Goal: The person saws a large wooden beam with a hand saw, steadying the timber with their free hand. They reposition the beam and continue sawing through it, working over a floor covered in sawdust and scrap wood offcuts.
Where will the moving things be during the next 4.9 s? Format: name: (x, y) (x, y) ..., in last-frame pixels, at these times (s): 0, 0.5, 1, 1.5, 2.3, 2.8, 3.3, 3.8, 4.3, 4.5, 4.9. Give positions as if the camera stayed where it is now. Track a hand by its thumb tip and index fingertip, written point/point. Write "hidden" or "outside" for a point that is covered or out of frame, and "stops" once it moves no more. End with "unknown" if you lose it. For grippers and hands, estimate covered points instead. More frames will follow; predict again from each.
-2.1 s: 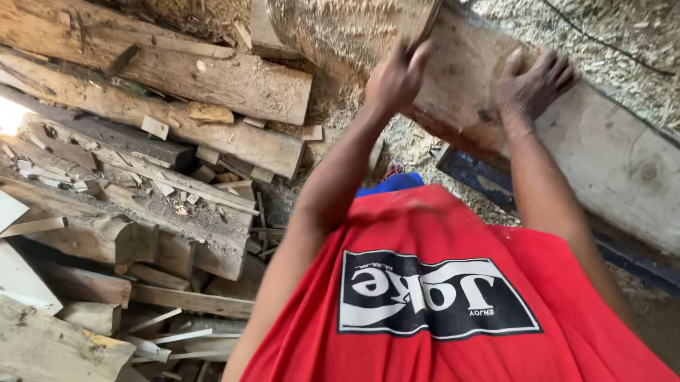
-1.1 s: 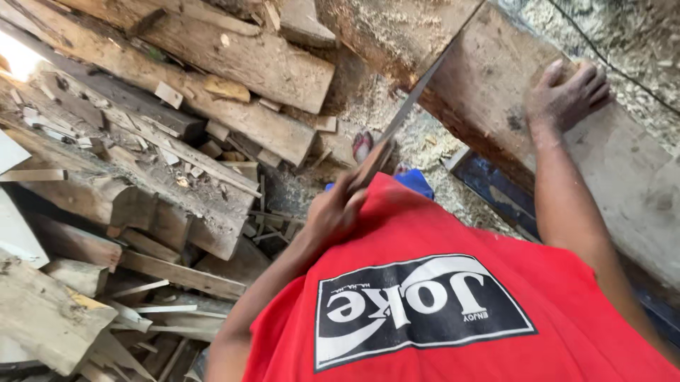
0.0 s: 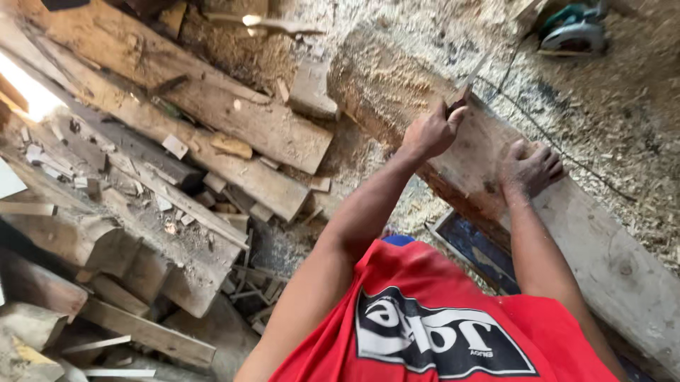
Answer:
hand saw with wooden handle: (465, 88) (416, 148) (383, 188) (377, 198) (413, 141) (406, 157) (453, 104) (410, 151) (366, 206) (453, 99) (383, 181)
large thick wooden beam: (531, 202) (528, 201) (525, 203) (516, 191) (518, 186) (509, 188) (514, 197) (507, 204) (506, 203) (504, 208) (506, 212)
left hand: (466, 106)/(447, 108) (398, 189)/(389, 183) (337, 272)/(331, 252) (332, 273)/(330, 248) (383, 181)/(383, 166) (373, 199)/(377, 189) (450, 122)/(441, 115) (387, 191)/(395, 172) (339, 242)/(340, 224) (442, 122)/(433, 118) (339, 232)/(343, 223)
right hand: (521, 142)/(540, 143) (520, 141)/(541, 146) (518, 143)/(534, 146) (513, 137)/(536, 140) (509, 134)/(536, 131) (509, 135)/(535, 137) (502, 143)/(524, 145) (495, 143)/(515, 154) (497, 141)/(518, 150) (491, 146)/(509, 154) (493, 144)/(521, 150)

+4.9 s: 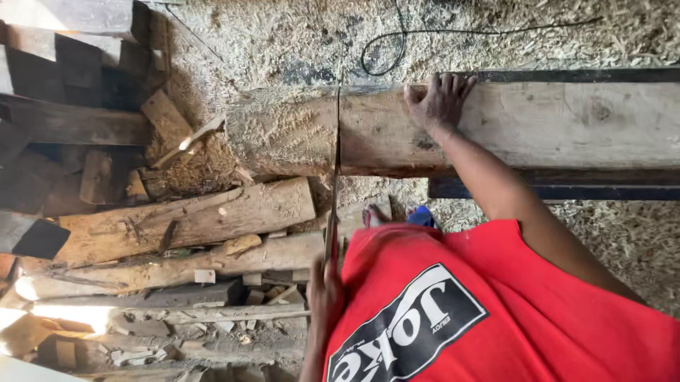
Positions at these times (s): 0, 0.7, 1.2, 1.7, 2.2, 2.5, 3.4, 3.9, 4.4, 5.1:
hand saw with wooden handle: (335, 191) (335, 215) (336, 141) (336, 93) (335, 167) (336, 148) (338, 207) (338, 137) (339, 220) (339, 210)
large thick wooden beam: (462, 127) (452, 125) (441, 123) (440, 126) (437, 122) (429, 119) (441, 122) stops
left hand: (330, 259)/(330, 247) (332, 278)/(330, 268) (344, 181)/(339, 175) (341, 115)/(338, 118) (342, 217)/(333, 202) (342, 191)/(338, 188) (342, 265)/(332, 249) (342, 162)/(336, 153) (343, 290)/(334, 271) (345, 274)/(335, 257)
right hand: (404, 86)/(432, 69) (405, 83)/(429, 79) (410, 86)/(430, 82) (414, 88)/(433, 82) (416, 89)/(435, 82) (411, 85)/(431, 80) (420, 85)/(437, 81) (414, 78)/(434, 72) (420, 81)/(437, 79) (419, 88)/(436, 79)

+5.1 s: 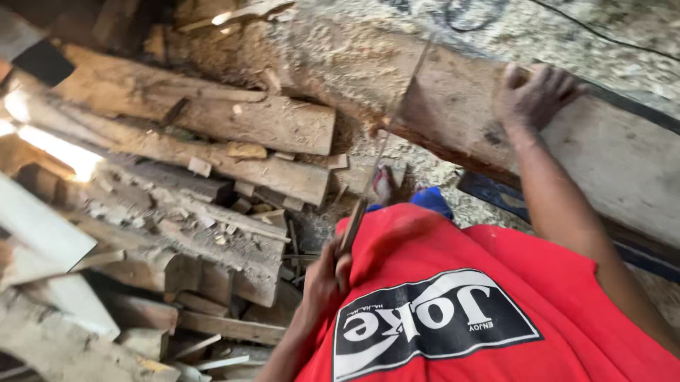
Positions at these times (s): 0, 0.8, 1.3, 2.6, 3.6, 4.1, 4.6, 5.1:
hand saw with wooden handle: (374, 170) (416, 69) (374, 170) (351, 207) (403, 100) (369, 181) (385, 139) (421, 54)
left hand: (353, 236)/(349, 215) (410, 118)/(414, 96) (350, 235)/(347, 214) (328, 264)/(324, 247) (402, 133)/(397, 117) (346, 238)/(347, 218) (369, 191)/(372, 180) (416, 79)/(410, 82)

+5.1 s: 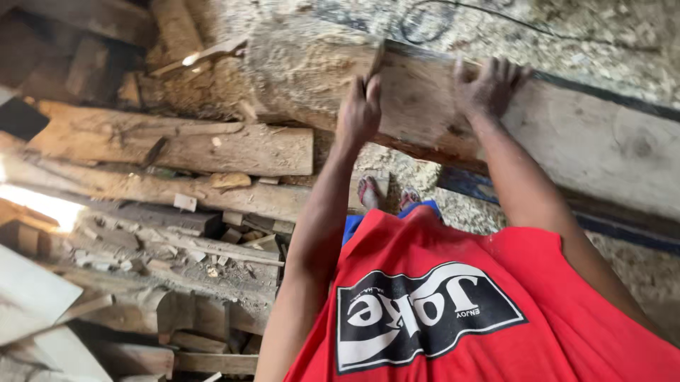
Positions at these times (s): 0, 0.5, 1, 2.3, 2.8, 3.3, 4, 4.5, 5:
hand saw with wooden handle: (377, 58) (377, 66) (347, 130) hidden (341, 190) (357, 157) (345, 179) (364, 119) (372, 104)
large thick wooden beam: (483, 117) (488, 117) (448, 93) (499, 94) (500, 84) (501, 85) (479, 94) stops
left hand: (376, 81)/(372, 86) (379, 102)/(375, 87) (347, 190)/(343, 174) (378, 92)/(369, 83) (343, 255)/(332, 234) (360, 222)/(349, 201) (339, 251)/(329, 230) (360, 181)/(353, 168) (370, 142)/(362, 136)
right hand: (460, 64)/(481, 68) (461, 67)/(486, 65) (463, 54)/(479, 50) (461, 43)/(498, 10) (470, 41)/(510, 9) (474, 45)/(513, 14) (455, 57)/(493, 26) (452, 60)/(492, 31) (449, 63)/(489, 32)

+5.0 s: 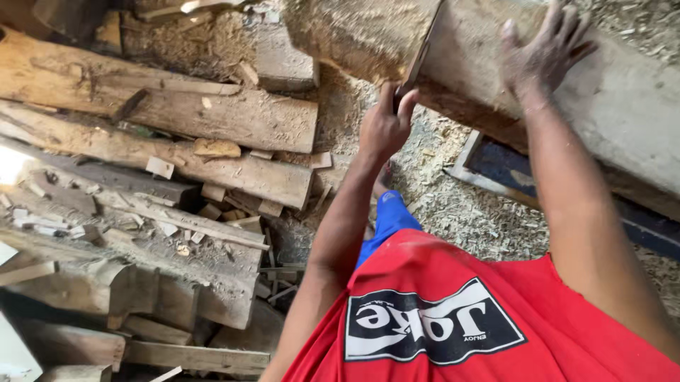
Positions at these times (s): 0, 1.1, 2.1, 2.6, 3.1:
hand saw with wooden handle: (420, 58) (372, 157) (393, 113) (374, 162) (409, 85)
large thick wooden beam: (531, 69) (521, 75) (516, 72) (507, 67) (512, 79)
left hand: (410, 104)/(399, 98) (347, 233)/(346, 212) (373, 180)/(366, 162) (347, 247)/(343, 224) (394, 145)/(388, 125)

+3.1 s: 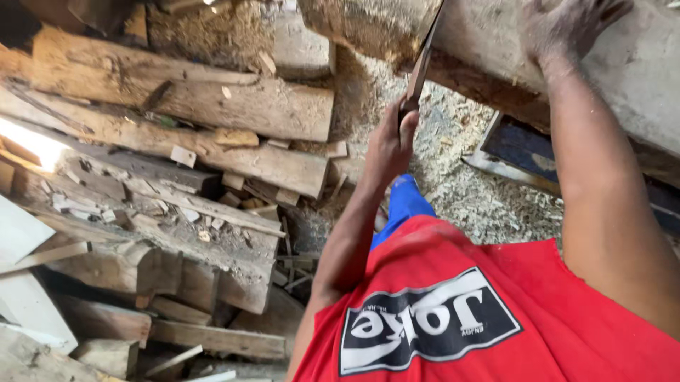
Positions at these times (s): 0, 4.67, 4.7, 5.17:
hand saw with wooden handle: (423, 58) (422, 80) (417, 84) (405, 130)
left hand: (407, 122)/(401, 102) (407, 144)/(399, 119) (404, 147)/(398, 121) (373, 215)/(365, 194)

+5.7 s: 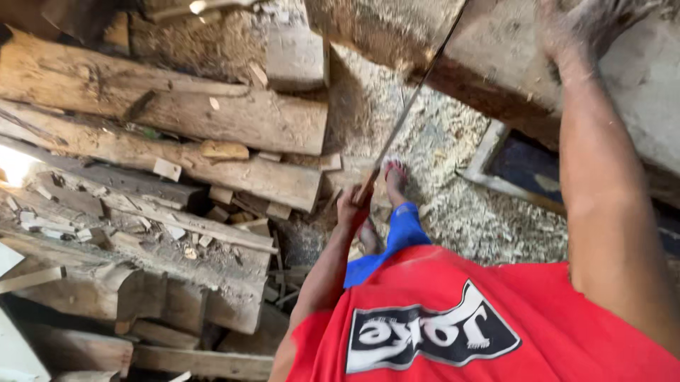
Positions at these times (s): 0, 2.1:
hand saw with wooden handle: (398, 125) (198, 209)
left hand: (373, 198)/(364, 193) (212, 252)/(206, 252)

